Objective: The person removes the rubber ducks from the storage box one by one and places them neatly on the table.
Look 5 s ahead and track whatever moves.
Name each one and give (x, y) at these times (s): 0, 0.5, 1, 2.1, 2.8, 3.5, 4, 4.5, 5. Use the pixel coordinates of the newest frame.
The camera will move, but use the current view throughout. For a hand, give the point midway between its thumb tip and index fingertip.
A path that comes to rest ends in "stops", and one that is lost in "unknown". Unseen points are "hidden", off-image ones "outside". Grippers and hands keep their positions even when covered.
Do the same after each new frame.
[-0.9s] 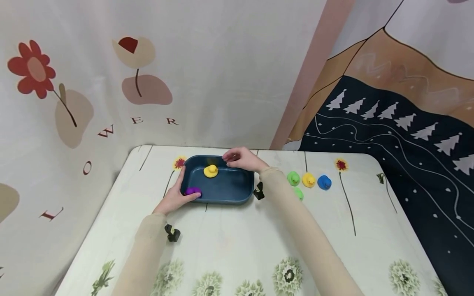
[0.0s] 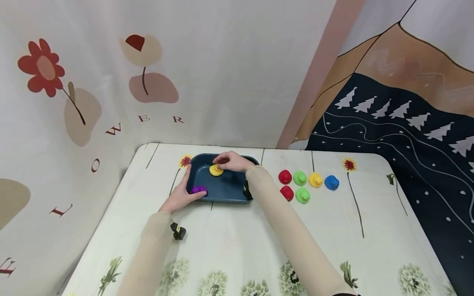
yellow rubber duck: (216, 170) (217, 172) (216, 174) (217, 176) (223, 167) (238, 168) (255, 168) (271, 174) (285, 181)
right hand: (209, 165) (211, 170) (209, 173) (209, 175) (215, 166) (232, 167) (250, 167) (266, 172) (279, 179)

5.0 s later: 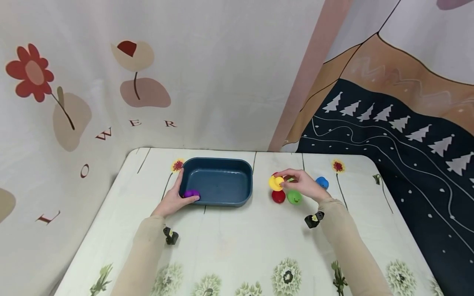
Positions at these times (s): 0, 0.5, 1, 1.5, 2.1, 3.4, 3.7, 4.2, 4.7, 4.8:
yellow rubber duck: (276, 183) (288, 188) (300, 191) (311, 194) (312, 197) stops
right hand: (271, 181) (284, 186) (297, 189) (306, 192) (308, 195) (306, 197) (309, 192) (302, 180) (284, 177) (279, 175)

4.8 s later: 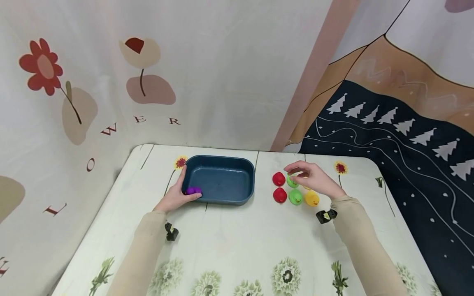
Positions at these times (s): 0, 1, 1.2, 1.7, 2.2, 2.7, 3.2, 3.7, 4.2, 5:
purple rubber duck: (193, 191) (193, 191) (193, 191) (193, 191) (193, 191) (192, 191) (192, 192) (194, 192) (198, 191) (206, 191)
right hand: (281, 175) (225, 186) (217, 188) (204, 191) (190, 190) (187, 190) (185, 191) (187, 192) (190, 190) (197, 191)

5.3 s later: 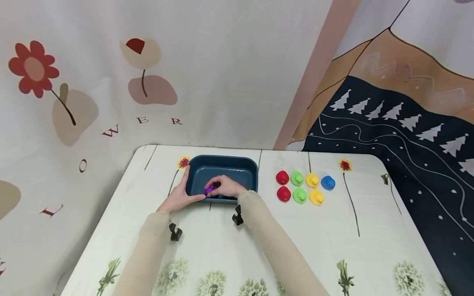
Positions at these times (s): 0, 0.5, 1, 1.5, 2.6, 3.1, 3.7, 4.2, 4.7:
purple rubber duck: (210, 191) (215, 189) (223, 188) (233, 185) (266, 186) (282, 191) (305, 192) (327, 193) (334, 197)
right hand: (199, 193) (206, 189) (215, 185) (226, 183) (261, 184) (277, 189) (300, 190) (323, 191) (330, 196)

